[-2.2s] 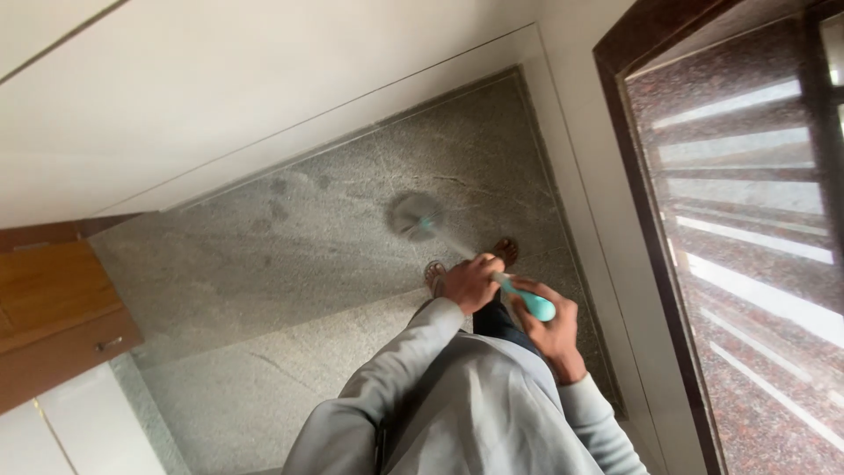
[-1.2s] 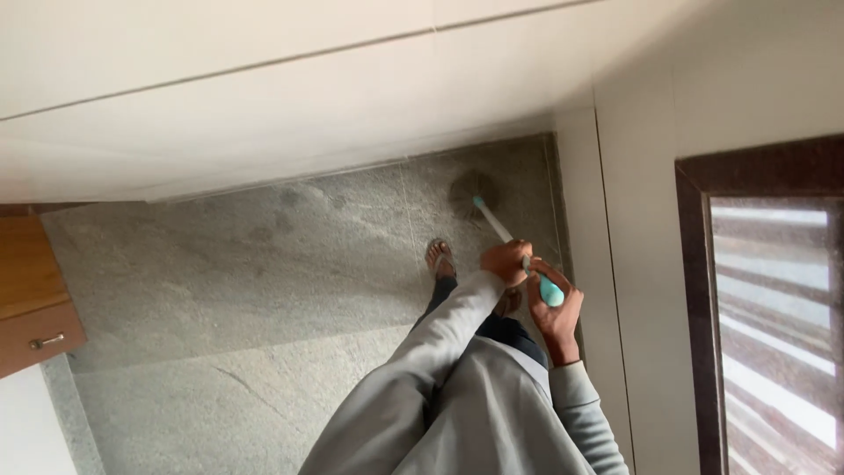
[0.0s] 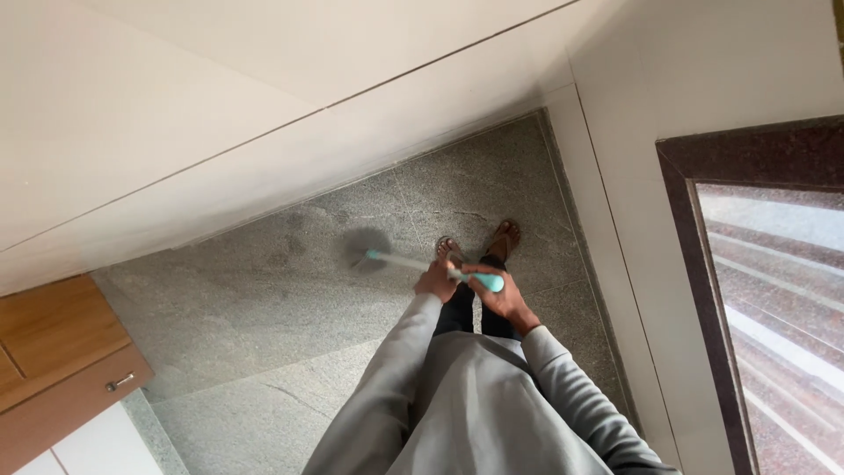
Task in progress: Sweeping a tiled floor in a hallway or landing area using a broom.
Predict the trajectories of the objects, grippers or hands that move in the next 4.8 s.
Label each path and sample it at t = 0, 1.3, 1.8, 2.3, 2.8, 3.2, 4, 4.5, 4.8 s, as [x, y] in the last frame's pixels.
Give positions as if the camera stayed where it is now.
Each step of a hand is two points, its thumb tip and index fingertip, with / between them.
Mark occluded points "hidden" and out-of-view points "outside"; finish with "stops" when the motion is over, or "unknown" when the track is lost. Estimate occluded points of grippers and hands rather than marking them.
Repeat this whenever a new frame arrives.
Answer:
round-headed broom with white and teal handle: [415, 265] [496, 217] [475, 247] [545, 203] [546, 208] [514, 219] [493, 246] [412, 242] [343, 261]
left hand: [460, 278]/[449, 265] [541, 244]/[523, 239] [521, 260]/[506, 266] [559, 245]/[549, 238] [568, 247]/[551, 241] [542, 249]/[527, 245] [553, 256]/[527, 252] [437, 260]/[433, 252] [379, 267]/[375, 265]
right hand: [471, 281]/[463, 274] [552, 271]/[548, 262] [559, 271]/[552, 261] [550, 286]/[554, 273] [577, 284]/[571, 279] [554, 295]/[545, 285] [561, 313]/[564, 304] [392, 316]/[385, 298] [315, 335]/[310, 321]

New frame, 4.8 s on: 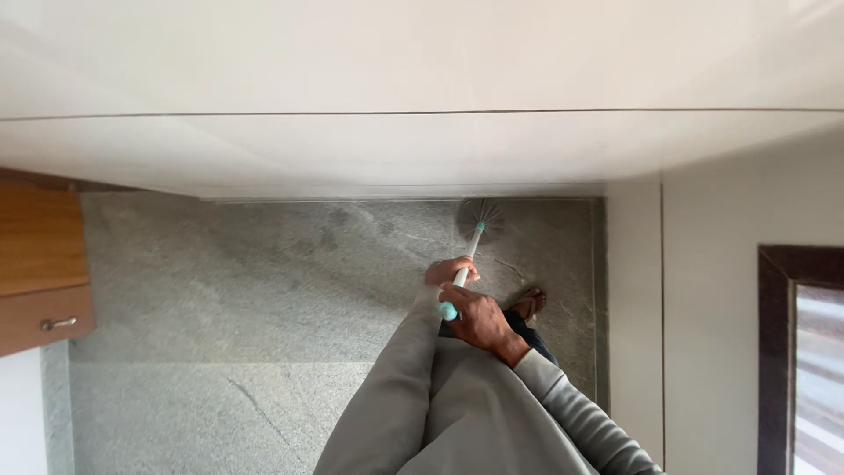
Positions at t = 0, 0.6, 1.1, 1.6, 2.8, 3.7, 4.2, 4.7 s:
round-headed broom with white and teal handle: [468, 259] [414, 270] [482, 306] [491, 302] [424, 305] [311, 286] [397, 305] [410, 317]
left hand: [478, 279]/[473, 276] [440, 287]/[435, 285] [501, 323]/[481, 317] [486, 311]/[487, 308] [458, 327]/[444, 317] [359, 306]/[354, 298] [438, 333]/[432, 326] [445, 349]/[434, 342]
right hand: [446, 315]/[445, 300] [445, 340]/[436, 326] [513, 397]/[512, 382] [444, 356]/[448, 333] [422, 368]/[422, 356] [357, 343]/[352, 335] [420, 363]/[423, 357] [392, 380]/[396, 355]

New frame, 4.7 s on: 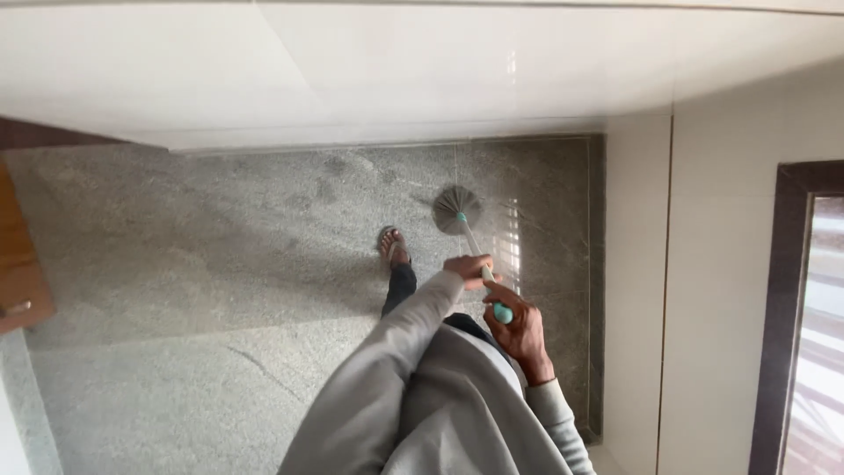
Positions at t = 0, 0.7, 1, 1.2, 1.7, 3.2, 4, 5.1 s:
round-headed broom with white and teal handle: [476, 252] [452, 292] [495, 315] [511, 309] [388, 293] [434, 345] [498, 377] [469, 316]
left hand: [502, 282]/[486, 277] [473, 308]/[460, 298] [511, 330]/[506, 319] [516, 310]/[512, 318] [417, 305]/[411, 294] [437, 346]/[430, 333] [490, 369]/[485, 372] [484, 335]/[476, 325]
right hand: [489, 310]/[488, 287] [496, 366]/[493, 357] [551, 397]/[553, 390] [507, 388]/[508, 375] [422, 355]/[419, 346] [486, 402]/[483, 390] [470, 446]/[474, 433] [488, 394]/[491, 382]

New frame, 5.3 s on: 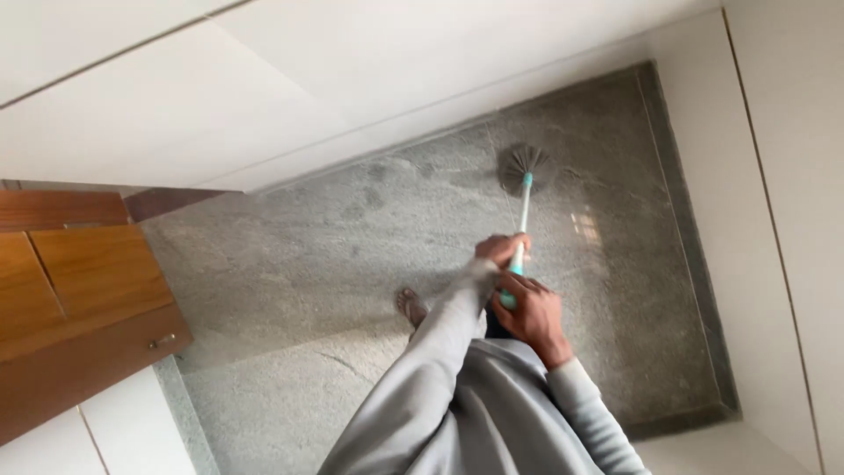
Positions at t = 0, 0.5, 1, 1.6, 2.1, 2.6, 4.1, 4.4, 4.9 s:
round-headed broom with white and teal handle: [522, 228] [464, 224] [427, 214] [478, 178] [345, 185] [314, 192] [209, 215] [202, 227] [280, 207]
left hand: [528, 257]/[528, 251] [485, 246]/[476, 240] [460, 243]/[454, 224] [505, 205]/[503, 201] [377, 188]/[376, 180] [360, 193]/[347, 190] [254, 191]/[255, 191] [253, 204]/[255, 205] [323, 177]/[334, 188]
right hand: [495, 296]/[497, 284] [498, 264]/[493, 251] [482, 250]/[473, 243] [447, 233]/[450, 216] [324, 205]/[319, 196] [354, 177]/[345, 176] [182, 200]/[176, 204] [196, 212]/[193, 213] [203, 201]/[208, 201]

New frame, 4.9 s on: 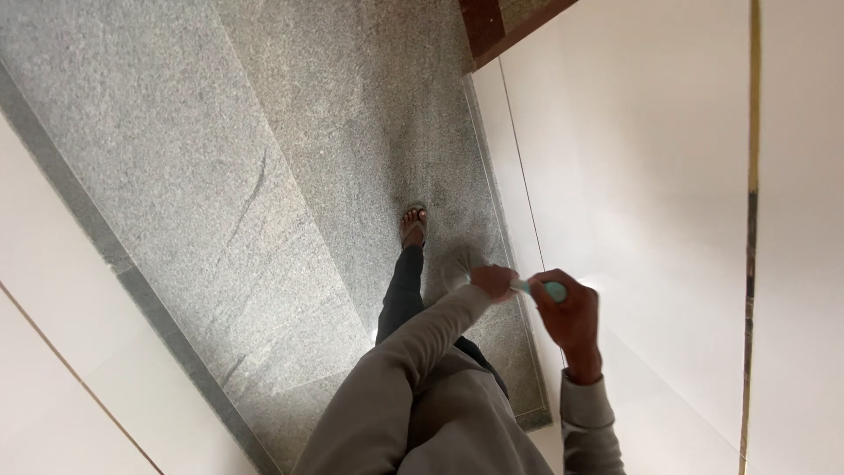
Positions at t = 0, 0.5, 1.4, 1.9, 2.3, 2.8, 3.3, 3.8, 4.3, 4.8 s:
round-headed broom with white and teal handle: [504, 284] [453, 199] [393, 294] [390, 362] [399, 261] [397, 236] [299, 355] [324, 277] [349, 235] [230, 325]
left hand: [520, 286]/[506, 291] [486, 196]/[481, 200] [444, 273]/[429, 264] [421, 315]/[404, 320] [441, 220]/[430, 217] [446, 201]/[438, 194] [351, 317]/[343, 318] [374, 240]/[369, 241] [403, 225]/[398, 224] [290, 301]/[261, 298]
right hand: [540, 283]/[537, 283] [478, 236]/[477, 229] [418, 372]/[400, 350] [410, 361]/[408, 363] [434, 277]/[428, 276] [419, 281]/[414, 274] [337, 366]/[336, 366] [358, 287]/[353, 286] [379, 290]/[376, 286] [256, 331]/[257, 330]

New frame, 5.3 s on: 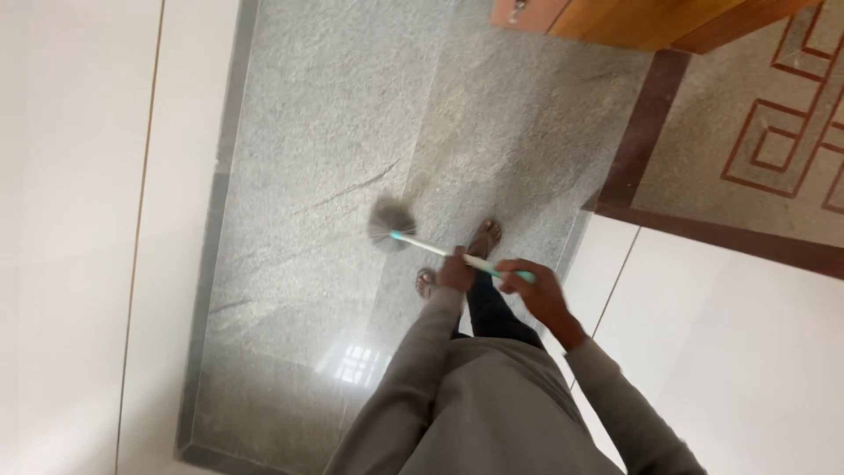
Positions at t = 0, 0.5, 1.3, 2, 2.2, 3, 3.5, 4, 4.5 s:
round-headed broom with white and teal handle: [446, 253] [578, 218] [427, 163] [512, 131] [468, 117] [681, 107] [582, 2] [576, 2] [670, 20]
left hand: [472, 262]/[463, 252] [585, 248]/[577, 235] [468, 192]/[458, 188] [532, 188]/[530, 176] [490, 163]/[485, 150] [649, 171]/[649, 162] [570, 75]/[570, 58] [577, 62]/[580, 52] [639, 99]/[645, 93]
right hand: [506, 275]/[499, 270] [600, 265]/[601, 254] [485, 190]/[479, 182] [556, 142]/[548, 138] [529, 126]/[523, 121] [744, 124]/[738, 120] [653, 0]/outside [659, 1]/outside [729, 34]/[721, 28]

